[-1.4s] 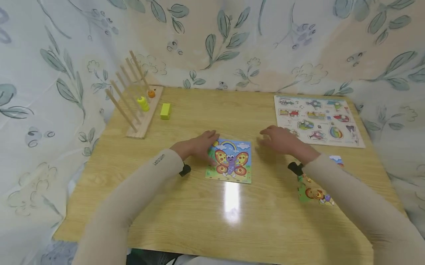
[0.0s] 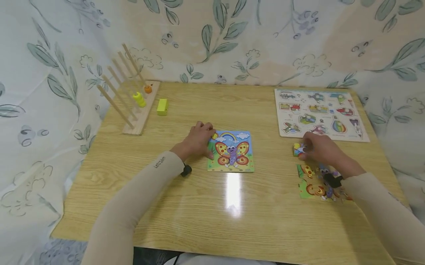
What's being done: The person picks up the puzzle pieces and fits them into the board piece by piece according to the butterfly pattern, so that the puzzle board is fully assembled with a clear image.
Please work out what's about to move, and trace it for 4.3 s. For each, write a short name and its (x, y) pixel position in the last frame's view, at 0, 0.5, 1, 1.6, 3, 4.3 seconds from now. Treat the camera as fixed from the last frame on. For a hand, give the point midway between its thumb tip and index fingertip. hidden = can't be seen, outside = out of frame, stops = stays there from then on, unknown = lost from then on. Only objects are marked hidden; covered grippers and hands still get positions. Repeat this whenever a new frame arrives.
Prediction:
sun corner puzzle piece: (299, 150) (227, 137) (217, 137) stops
rainbow puzzle piece: hidden (319, 154) (319, 154) (319, 154) (319, 154) (231, 138)
right hand: (302, 151) (233, 137) (223, 137) (224, 134) (297, 143) (233, 135)

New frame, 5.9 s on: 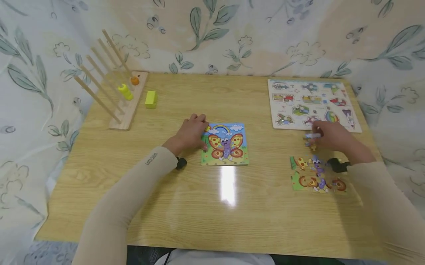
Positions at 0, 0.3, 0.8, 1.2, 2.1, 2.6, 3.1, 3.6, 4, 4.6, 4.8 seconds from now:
cloud corner puzzle piece: (312, 139) (251, 131) (239, 130) (243, 128) stops
tree and wing puzzle piece: (298, 163) hidden hidden hidden (272, 149) (212, 140) stops
butterfly face puzzle piece: (317, 165) (317, 165) (317, 165) (317, 165) (317, 165) (317, 165) (317, 165) (317, 165) (316, 162) (315, 158) (300, 148)
right hand: (310, 138) (255, 129) (239, 130) (254, 133) (275, 148) (217, 142) (218, 138) (220, 138) (279, 145) (314, 160) (300, 151)

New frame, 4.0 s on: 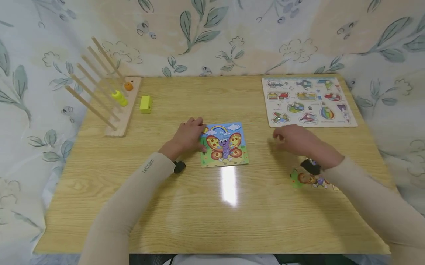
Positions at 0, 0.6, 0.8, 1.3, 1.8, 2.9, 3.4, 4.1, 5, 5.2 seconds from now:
butterfly face puzzle piece: (312, 159) (311, 155) (295, 146) (225, 144) stops
yellow spotted wing puzzle piece: (333, 161) (333, 161) (333, 161) (333, 161) (333, 161) (333, 160) (289, 147) (236, 140) stops
right hand: (274, 144) (310, 157) (296, 149) (227, 142) (226, 138) (335, 161) (294, 144) (239, 138) (297, 174) (297, 179)

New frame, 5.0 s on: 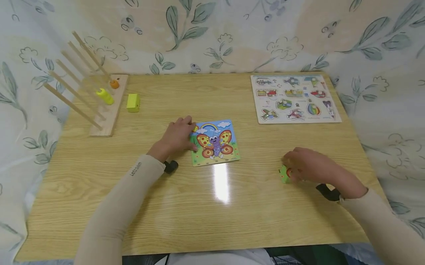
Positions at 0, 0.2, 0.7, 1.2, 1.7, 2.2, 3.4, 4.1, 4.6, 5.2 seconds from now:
green grass corner puzzle piece: (286, 174) (283, 173) (226, 152) (201, 156) stops
butterfly tail puzzle piece: (307, 175) (307, 175) (307, 175) (307, 175) (307, 175) (305, 174) (216, 155) stops
red wing corner puzzle piece: (325, 175) (325, 175) (325, 175) (325, 175) (325, 175) (325, 175) (325, 175) (325, 175) (325, 173) (291, 160)
right hand: (286, 170) (285, 175) (231, 150) (205, 151) (221, 150) (303, 176) (216, 148) (221, 147) (323, 172) (293, 159)

